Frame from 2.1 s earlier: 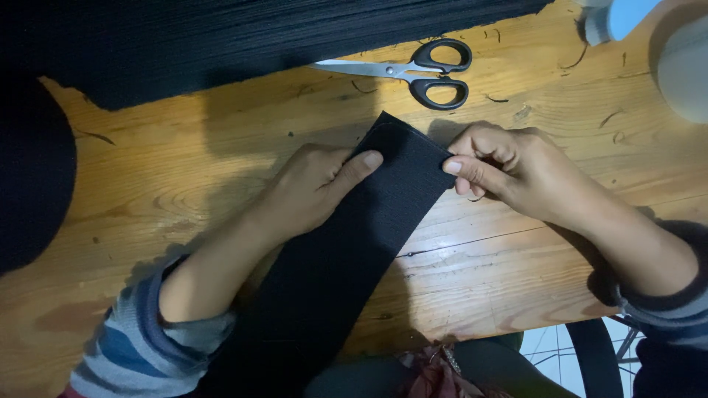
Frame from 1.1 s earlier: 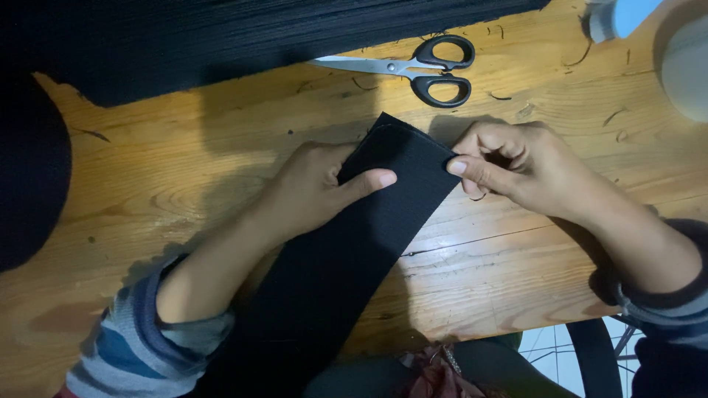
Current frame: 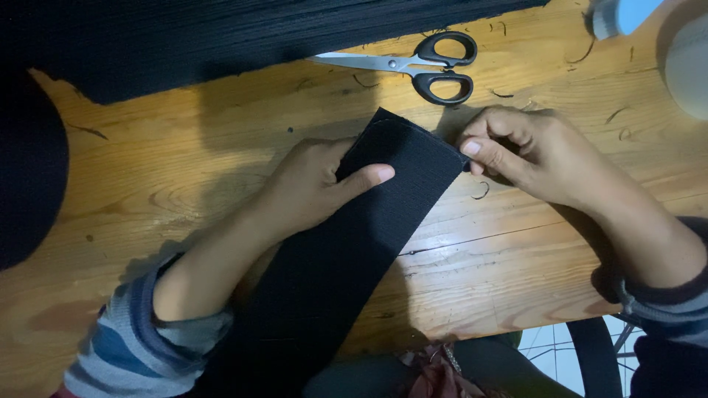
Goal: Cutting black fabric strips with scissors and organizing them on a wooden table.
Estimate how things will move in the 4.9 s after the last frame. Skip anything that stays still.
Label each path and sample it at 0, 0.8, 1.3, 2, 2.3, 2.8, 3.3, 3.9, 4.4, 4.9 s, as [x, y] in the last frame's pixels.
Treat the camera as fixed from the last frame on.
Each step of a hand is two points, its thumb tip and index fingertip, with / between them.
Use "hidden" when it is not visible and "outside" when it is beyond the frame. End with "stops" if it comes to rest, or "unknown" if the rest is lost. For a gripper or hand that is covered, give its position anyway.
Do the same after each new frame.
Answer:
black fabric strip: [337, 250] [337, 250] [334, 253] [330, 250] [320, 243] [316, 247] stops
black-handled scissors: [414, 65] [414, 65] [413, 66] [472, 81] [481, 79] [503, 127] [494, 153] [491, 156] stops
left hand: [386, 171]/[355, 183] [384, 168]/[354, 182] [385, 171]/[356, 180] [374, 160]/[348, 176] [360, 150]/[338, 164] [352, 156]/[325, 165] [349, 152]/[333, 158] [350, 155]/[329, 159] [352, 157]/[329, 158] [353, 155]/[323, 166]
right hand: [467, 147]/[477, 167] [465, 182]/[468, 173] [452, 116]/[455, 61] [509, 109]/[520, 79] [513, 113]/[530, 83] [507, 176]/[505, 137] [504, 204]/[512, 161] [506, 210]/[510, 164] stops

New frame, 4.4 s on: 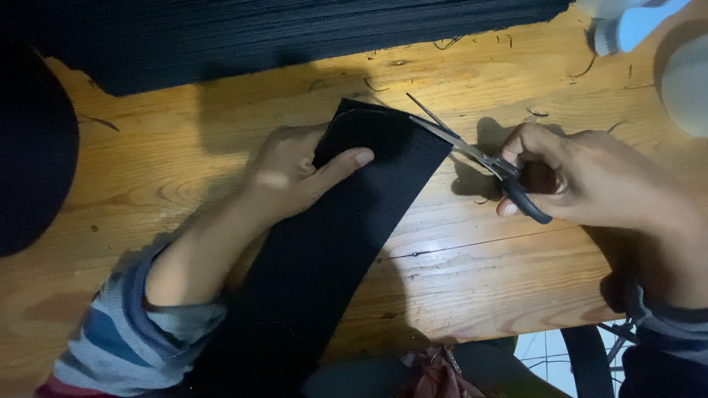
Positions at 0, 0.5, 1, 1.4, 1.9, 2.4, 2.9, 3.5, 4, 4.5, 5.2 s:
right hand: [507, 217]/[517, 168] [508, 217]/[517, 169] [506, 210]/[518, 167] [508, 209]/[515, 163] [508, 208]/[514, 165] [507, 208]/[516, 162] [505, 203]/[516, 163] [511, 208]/[522, 165] [499, 209]/[521, 160] [506, 215]/[520, 164] [525, 191]/[525, 159]

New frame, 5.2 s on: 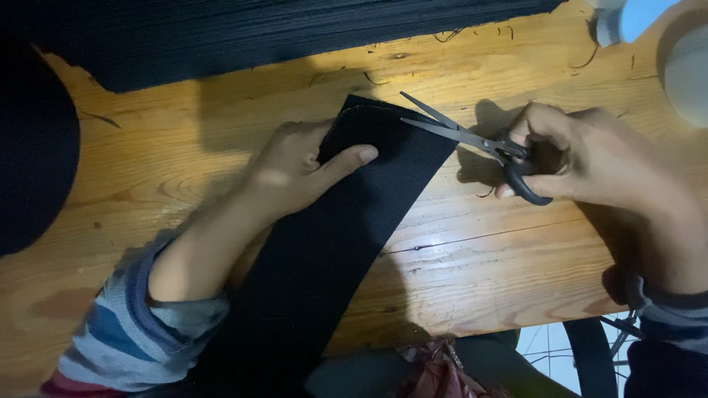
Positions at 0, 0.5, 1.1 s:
right hand: [528, 184]/[527, 151] [503, 201]/[518, 150] [502, 208]/[519, 157]

